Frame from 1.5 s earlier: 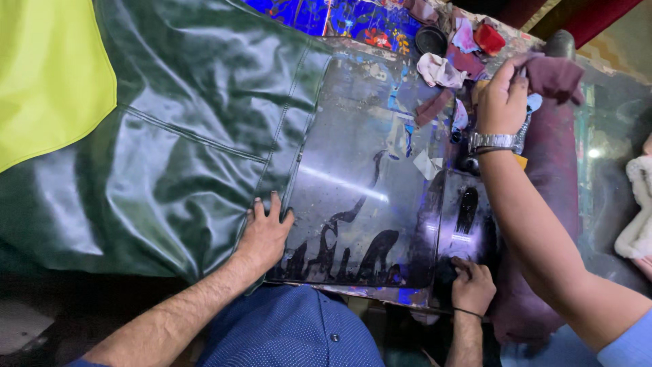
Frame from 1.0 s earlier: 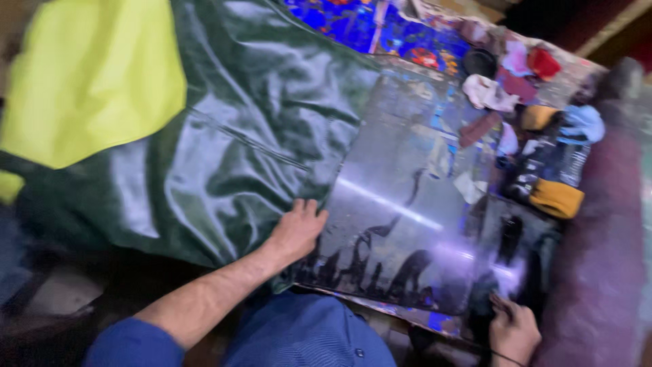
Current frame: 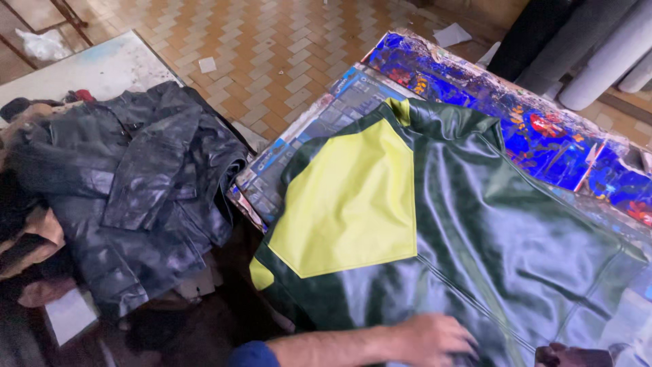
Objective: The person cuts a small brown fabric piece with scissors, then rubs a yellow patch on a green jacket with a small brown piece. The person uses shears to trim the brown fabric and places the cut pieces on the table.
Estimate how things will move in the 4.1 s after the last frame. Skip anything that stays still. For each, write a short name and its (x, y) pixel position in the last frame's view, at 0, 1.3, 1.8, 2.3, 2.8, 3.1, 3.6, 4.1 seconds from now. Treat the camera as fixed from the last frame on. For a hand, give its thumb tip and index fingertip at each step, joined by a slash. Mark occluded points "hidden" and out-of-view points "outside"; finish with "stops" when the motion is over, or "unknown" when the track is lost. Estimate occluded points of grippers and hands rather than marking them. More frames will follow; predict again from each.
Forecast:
green leather jacket with yellow patch: (433, 234) (458, 246) (447, 240) (472, 266) (475, 298) (472, 301) (486, 280) hidden
small brown fabric piece: (570, 357) (630, 257) (615, 217) outside (635, 311) (600, 354) (599, 364) (605, 357)
left hand: (451, 357)/(468, 347) (306, 181)/(299, 174) (314, 197)/(299, 185) (300, 222)/(290, 206) (317, 228)/(301, 205) (424, 139)/(433, 131) (472, 172)/(484, 173) unknown
right hand: (580, 345)/(581, 347) (637, 250)/(651, 249) (615, 208)/(633, 202) outside outside (622, 365)/(628, 361) outside/(611, 365) outside/(621, 359)

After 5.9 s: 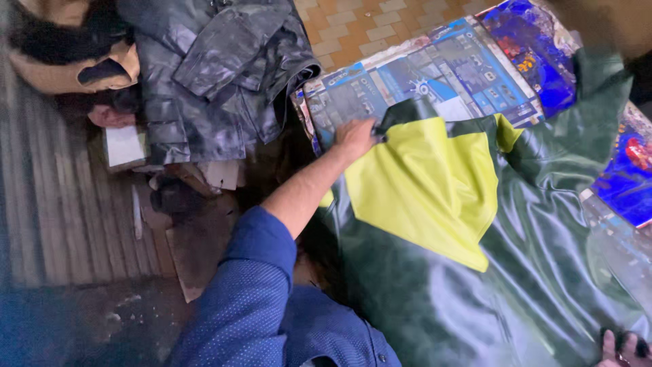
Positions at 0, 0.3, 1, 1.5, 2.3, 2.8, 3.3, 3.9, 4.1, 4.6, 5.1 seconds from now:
green leather jacket with yellow patch: (499, 245) (491, 256) (502, 267) (502, 267) (517, 267) (521, 265) (523, 269) (520, 264) (523, 259) (516, 263) (509, 267)
small brown fabric piece: hidden (637, 361) outside (476, 272) (498, 238) (493, 226) (441, 283) (451, 228) (486, 238) (449, 237) (451, 240)
left hand: (392, 136)/(382, 124) (347, 168)/(337, 158) (428, 204)/(441, 176) (437, 209)/(468, 200) (493, 165)/(516, 162) (489, 171)/(508, 165) (498, 161)/(515, 158) (470, 160)/(484, 156) (475, 156)/(493, 156) (480, 182)/(509, 172) (497, 163)/(512, 162)

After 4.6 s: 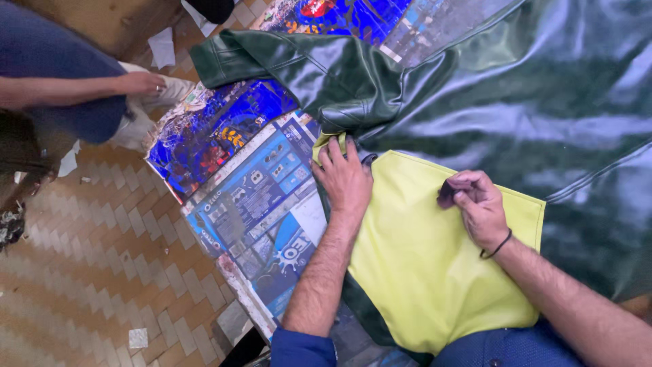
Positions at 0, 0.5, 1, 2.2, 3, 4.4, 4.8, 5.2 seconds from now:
green leather jacket with yellow patch: (514, 153) (520, 159) (521, 161) (472, 159) (483, 158) (520, 147) (511, 145) (488, 151)
small brown fabric piece: (447, 194) (450, 191) (440, 176) (437, 198) (401, 176) (399, 160) (412, 156) (385, 170)
left hand: (364, 166)/(347, 140) (337, 151)/(332, 137) (347, 156)/(341, 142) (367, 128)/(348, 121) (359, 138)/(342, 131) (349, 141)/(335, 134) (343, 150)/(327, 136) (341, 167)/(320, 150)
right hand: (456, 191)/(457, 179) (460, 188)/(459, 176) (452, 173)/(455, 162) (438, 199)/(431, 188) (398, 182)/(392, 175) (392, 175)/(386, 166) (405, 164)/(401, 153) (379, 182)/(373, 172)

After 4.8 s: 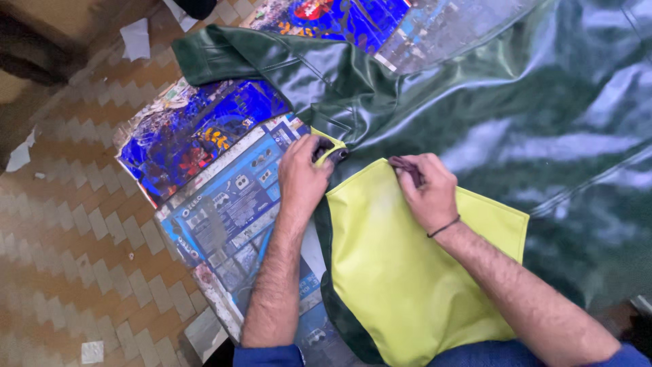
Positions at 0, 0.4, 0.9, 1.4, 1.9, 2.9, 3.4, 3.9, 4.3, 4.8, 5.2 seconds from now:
green leather jacket with yellow patch: (509, 163) (499, 164) (501, 167) (505, 166) (503, 166) (504, 166) (496, 164) (496, 162) (484, 165) (479, 170) (475, 172)
small brown fabric piece: (404, 167) (377, 180) (361, 178) (363, 178) (358, 183) (395, 188) (353, 219) (345, 213) (367, 201) (364, 195) (353, 215)
left hand: (334, 157)/(319, 143) (331, 174)/(310, 156) (330, 167)/(305, 145) (328, 166)/(304, 145) (327, 167)/(302, 146) (324, 183)/(302, 167) (325, 203)/(319, 197) (322, 206)/(314, 202) (336, 225)/(322, 224) (332, 235)/(322, 230) (323, 233)/(318, 230)
right hand: (396, 175)/(394, 164) (370, 192)/(365, 182) (355, 191)/(351, 181) (357, 192)/(353, 183) (359, 190)/(355, 178) (394, 190)/(391, 178) (357, 220)/(348, 213) (353, 211)/(342, 204) (368, 202)/(362, 192) (362, 200)/(354, 191) (356, 222)/(347, 215)

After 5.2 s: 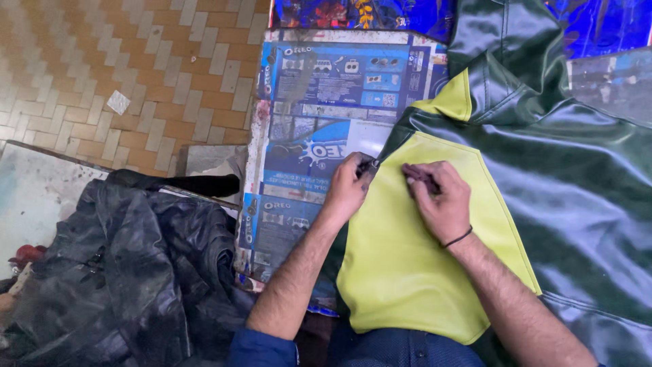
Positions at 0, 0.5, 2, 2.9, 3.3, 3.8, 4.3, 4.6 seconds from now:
green leather jacket with yellow patch: (545, 234) (546, 233) (554, 232) (551, 236) (548, 231) (550, 235) (535, 234) (532, 232)
small brown fabric piece: (417, 175) (386, 180) (458, 150) (428, 153) (425, 146) (442, 182) (407, 181) (400, 186)
left hand: (375, 168)/(373, 163) (373, 170)/(378, 168) (389, 179)/(382, 166) (402, 147)/(401, 142) (402, 148)/(402, 142) (368, 181)/(365, 168) (373, 217)/(358, 191) (372, 216)/(359, 192)
right hand: (413, 183)/(412, 171) (395, 177)/(392, 169) (454, 148)/(457, 140) (427, 154)/(431, 145) (423, 152)/(428, 141) (441, 179)/(444, 170) (406, 185)/(401, 176) (400, 188)/(399, 178)

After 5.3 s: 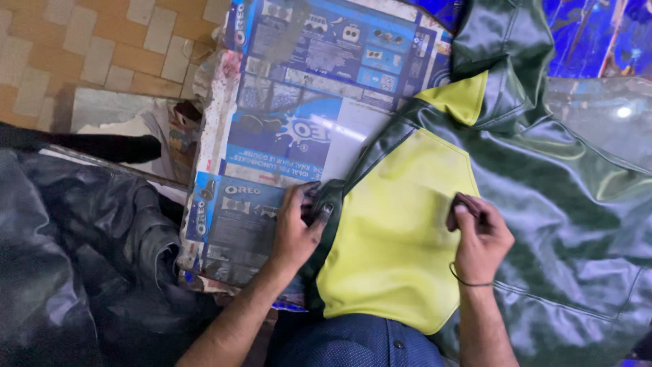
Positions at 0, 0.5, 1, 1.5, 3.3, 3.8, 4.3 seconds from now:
small brown fabric piece: (459, 211) (562, 301) outside outside outside outside (613, 303)
left hand: (330, 211)/(319, 187) (374, 245)/(364, 202) (375, 225)/(349, 200) (380, 231)/(365, 207) unknown
right hand: (456, 210)/(458, 202) (566, 302)/(573, 295) outside outside outside unknown

